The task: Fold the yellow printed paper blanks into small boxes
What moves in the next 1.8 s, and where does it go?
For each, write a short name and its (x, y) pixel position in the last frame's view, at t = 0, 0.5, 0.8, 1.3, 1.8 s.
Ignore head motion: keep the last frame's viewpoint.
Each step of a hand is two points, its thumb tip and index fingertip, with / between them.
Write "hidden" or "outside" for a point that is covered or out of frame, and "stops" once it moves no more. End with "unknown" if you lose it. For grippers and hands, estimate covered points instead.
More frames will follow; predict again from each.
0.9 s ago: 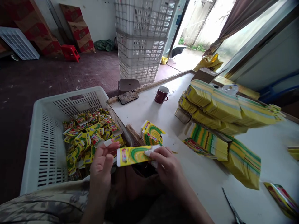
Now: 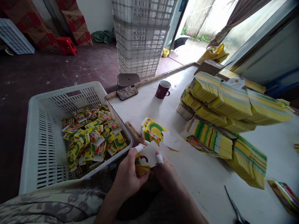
yellow printed paper box blank: (146, 160) (141, 167) (141, 158) (136, 158) (137, 158)
left hand: (148, 169)/(141, 149) (144, 173)/(143, 155) (143, 164)/(130, 146) (131, 153)/(123, 146) (131, 154)/(124, 148)
right hand: (156, 151)/(143, 144) (138, 169)/(137, 148) (153, 163)/(148, 146) (152, 163)/(142, 156) (148, 167)/(143, 159)

